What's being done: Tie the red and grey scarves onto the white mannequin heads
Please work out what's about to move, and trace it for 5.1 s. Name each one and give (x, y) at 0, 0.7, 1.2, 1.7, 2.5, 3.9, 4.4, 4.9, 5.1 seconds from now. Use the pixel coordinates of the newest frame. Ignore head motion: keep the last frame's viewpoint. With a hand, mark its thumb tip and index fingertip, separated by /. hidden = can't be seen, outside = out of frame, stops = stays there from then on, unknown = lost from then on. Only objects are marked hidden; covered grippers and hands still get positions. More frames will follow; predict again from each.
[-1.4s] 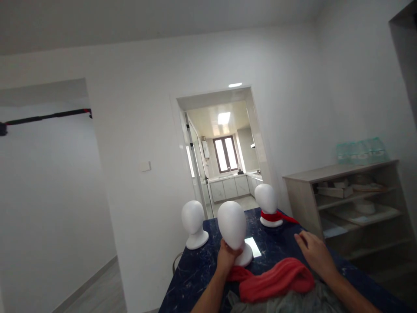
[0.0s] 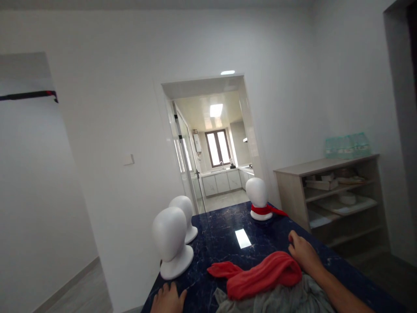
white mannequin head: (258, 197) (258, 197) (255, 198) (251, 199) (230, 228) (230, 226) stops
bright red scarf: (267, 210) (267, 210) (261, 211) (255, 213) (244, 246) hidden hidden (336, 265) (283, 266)
left hand: (182, 289)/(176, 285) (217, 253)/(223, 249) (218, 249)/(224, 247) (220, 250)/(223, 248) (228, 266)/(220, 238) (226, 258)/(222, 240) (208, 253)/(211, 237) (206, 251)/(212, 246) (206, 252)/(213, 248)
right hand: (293, 244)/(290, 242) (280, 227)/(279, 220) unknown

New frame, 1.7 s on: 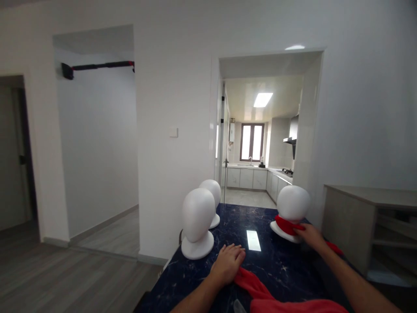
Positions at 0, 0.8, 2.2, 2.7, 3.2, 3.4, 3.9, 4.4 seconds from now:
white mannequin head: (292, 210) (262, 235) (261, 231) (261, 230) (261, 230) (261, 230) (261, 230) (236, 238)
bright red scarf: (293, 229) (277, 265) hidden hidden outside outside outside outside
left hand: (244, 253)/(246, 251) (251, 276)/(246, 240) (249, 265)/(247, 242) (230, 249)/(235, 234) (228, 247)/(235, 243) (228, 248)/(235, 246) (246, 265)/(241, 240) unknown
right hand: (295, 227)/(295, 232) (273, 261)/(274, 262) unknown

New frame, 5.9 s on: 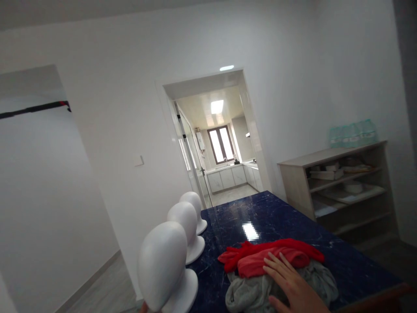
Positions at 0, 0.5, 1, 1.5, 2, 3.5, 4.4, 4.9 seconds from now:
white mannequin head: (161, 264) (165, 254) stops
coral-red scarf: (268, 263) (269, 261) (249, 249) (218, 228) (217, 224) (215, 228) stops
bright red scarf: (272, 248) (262, 249) (253, 238) (211, 239) stops
grey scarf: (270, 290) (279, 292) (290, 257) (236, 226) (228, 218) (229, 227) stops
right hand: (273, 301)/(262, 270) (327, 290)/(301, 253) (311, 271)/(303, 242) (313, 266)/(306, 241) (312, 264)/(306, 242) (260, 258)/(248, 244) stops

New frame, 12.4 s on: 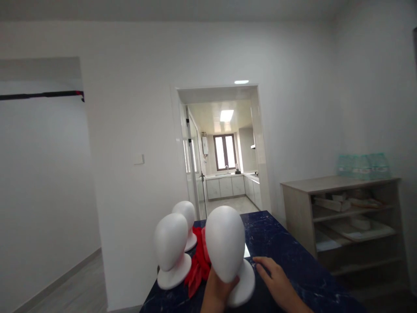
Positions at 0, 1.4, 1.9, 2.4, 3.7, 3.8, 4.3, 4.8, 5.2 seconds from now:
white mannequin head: (226, 250) hidden (242, 249) stops
bright red scarf: (197, 261) (199, 257) (198, 241) (200, 216) (262, 204) (261, 203) (265, 227) (264, 278) (256, 289)
left hand: (235, 277)/(225, 259) (209, 277)/(205, 272) (200, 231)/(201, 233) (194, 188)/(200, 190) (189, 177)/(202, 173) (192, 182)/(203, 179) (201, 217)/(204, 214) (207, 282)/(209, 268) (259, 306)/(265, 297)

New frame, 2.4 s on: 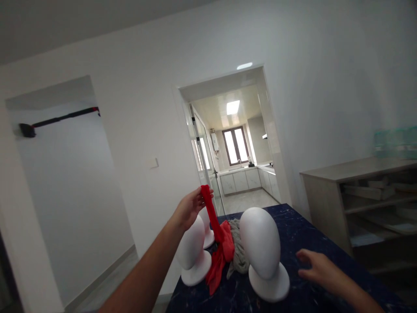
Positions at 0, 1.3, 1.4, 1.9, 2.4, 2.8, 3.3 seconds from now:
bright red scarf: (212, 216) (279, 201) (278, 199) (285, 223) (289, 279) (281, 291) (277, 289)
left hand: (202, 188)/(209, 189) (195, 177)/(209, 171) (200, 182)/(211, 177) (215, 215)/(218, 211) (228, 280)/(228, 266) (286, 309)/(293, 300) (286, 291)/(281, 276)
right hand: (298, 268)/(296, 258) (316, 208)/(319, 218) (312, 204)/(312, 211) (282, 220)/(288, 225) (278, 263)/(283, 266) (278, 267)/(277, 260) (279, 277)/(280, 275)

